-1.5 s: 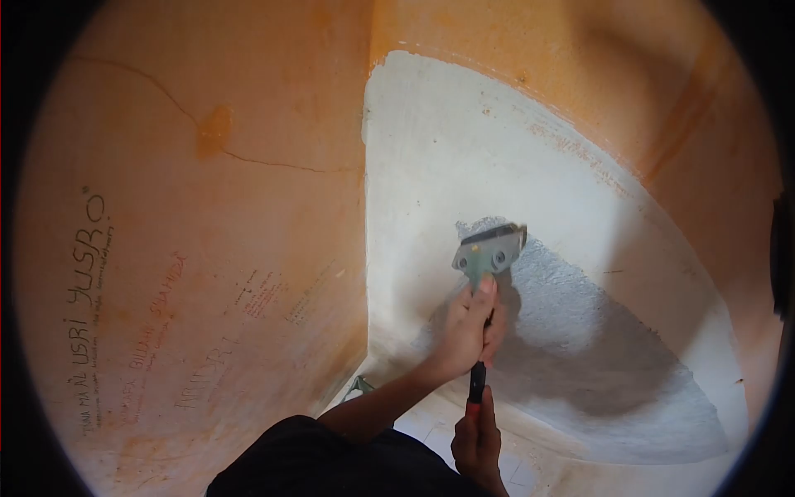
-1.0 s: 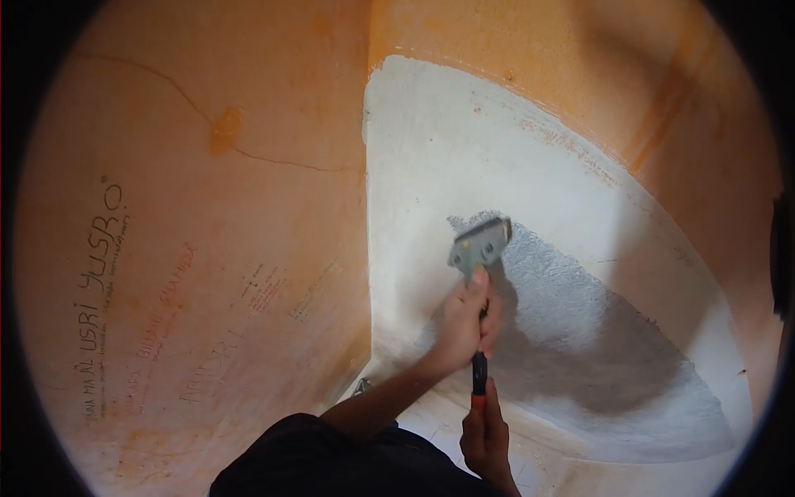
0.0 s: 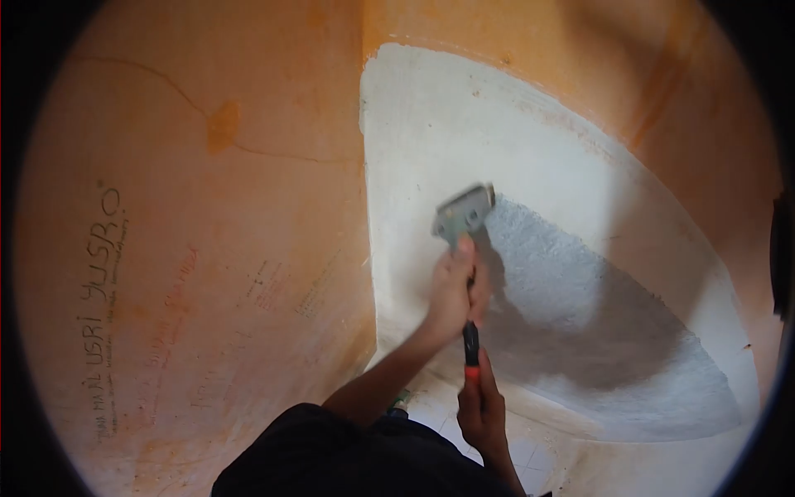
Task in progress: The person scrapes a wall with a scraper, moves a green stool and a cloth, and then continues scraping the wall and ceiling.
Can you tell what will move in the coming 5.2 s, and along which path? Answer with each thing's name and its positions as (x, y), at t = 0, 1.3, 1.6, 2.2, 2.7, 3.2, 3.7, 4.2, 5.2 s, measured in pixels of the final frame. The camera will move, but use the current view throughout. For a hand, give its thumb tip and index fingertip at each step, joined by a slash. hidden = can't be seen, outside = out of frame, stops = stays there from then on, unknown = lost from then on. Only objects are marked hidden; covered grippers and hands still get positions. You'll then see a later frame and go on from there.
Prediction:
metal scraper with black and red handle: (470, 283) (457, 285) (457, 285) (429, 255) (436, 268) (440, 268) (434, 271) (440, 275) (425, 271)
left hand: (460, 238)/(475, 268) (448, 239)/(464, 269) (447, 234)/(462, 265) (423, 215)/(443, 253) (424, 219)/(444, 251) (433, 222)/(453, 251) (420, 224)/(440, 254) (424, 223)/(445, 250) (414, 224)/(431, 253)
right hand: (466, 388)/(479, 353) (454, 387)/(467, 355) (454, 388)/(468, 357) (436, 366)/(448, 328) (440, 377)/(454, 340) (447, 374)/(459, 338) (438, 375)/(452, 340) (439, 377)/(454, 343) (425, 368)/(439, 335)

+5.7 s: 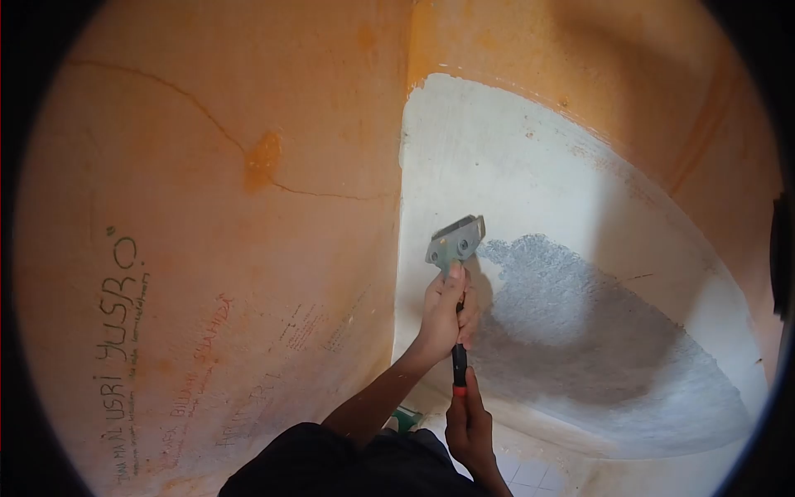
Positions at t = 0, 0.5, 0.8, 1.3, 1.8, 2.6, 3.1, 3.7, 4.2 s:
right hand: (456, 402)/(470, 369) (448, 399)/(462, 368) (441, 386)/(459, 356) (444, 395)/(462, 365) (449, 401)/(465, 370) (455, 397)/(469, 364) (449, 401)/(465, 367) stops

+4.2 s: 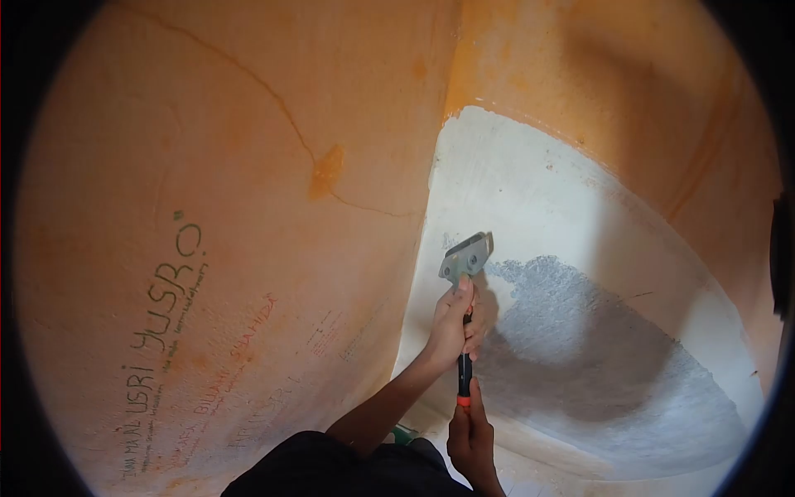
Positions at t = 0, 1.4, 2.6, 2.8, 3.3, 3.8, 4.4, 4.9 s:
metal scraper with black and red handle: (466, 319) (457, 293) (466, 308) (467, 312) (466, 306) (475, 319) (477, 314) (477, 312)
left hand: (462, 276)/(475, 306) (440, 247)/(464, 272) (453, 265)/(471, 292) (454, 268)/(478, 291) (450, 260)/(475, 283) (458, 277)/(482, 299) (457, 270)/(481, 292) (457, 267)/(483, 289)
right hand: (460, 414)/(473, 382) (467, 401)/(476, 365) (474, 410)/(484, 375) (476, 410)/(485, 376) (480, 408)/(487, 372) (487, 414)/(497, 378) (491, 417)/(499, 379) (492, 413)/(502, 373)

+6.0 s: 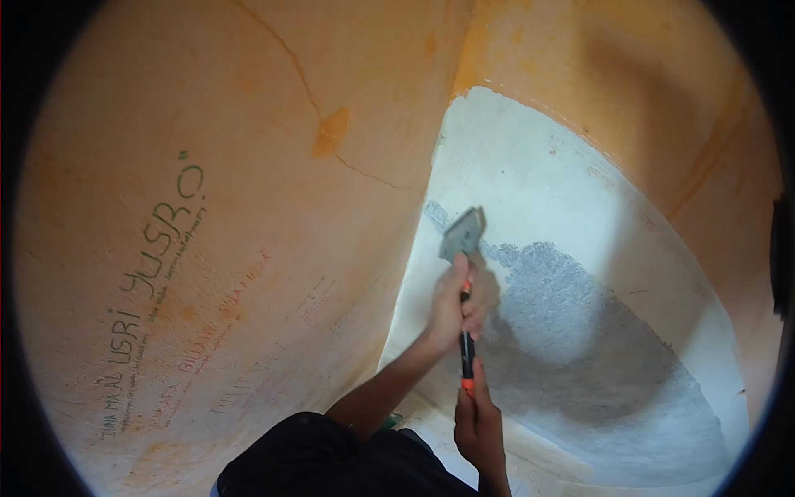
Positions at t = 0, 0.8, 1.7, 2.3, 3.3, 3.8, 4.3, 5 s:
metal scraper with black and red handle: (466, 298) (451, 285) (449, 291) (449, 281) (459, 281) (499, 338) (531, 344) (528, 336)
left hand: (453, 253)/(475, 279) (436, 240)/(458, 266) (438, 247)/(460, 271) (431, 239)/(454, 263) (435, 238)/(462, 256) (506, 298)/(510, 322) (533, 304)/(544, 328) (524, 298)/(540, 321)
right hand: (462, 393)/(475, 358) (456, 387)/(467, 351) (452, 389)/(464, 352) (467, 380)/(475, 346) (497, 366)/(496, 332) (477, 421)/(492, 400) (518, 436)/(528, 414) (528, 430)/(536, 407)

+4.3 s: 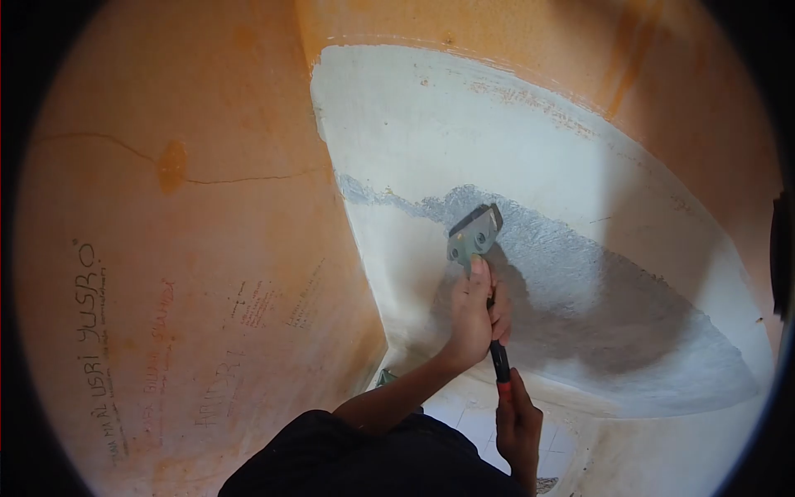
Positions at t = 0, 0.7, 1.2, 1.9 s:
metal scraper with black and red handle: (488, 301) (482, 292) (471, 287) (462, 285)
left hand: (470, 258)/(495, 281) (459, 253)/(488, 274) (444, 243)/(474, 264) (436, 245)/(467, 265)
right hand: (501, 401)/(510, 375) (509, 394)/(514, 368) (506, 392)/(510, 361) (499, 383)/(500, 352)

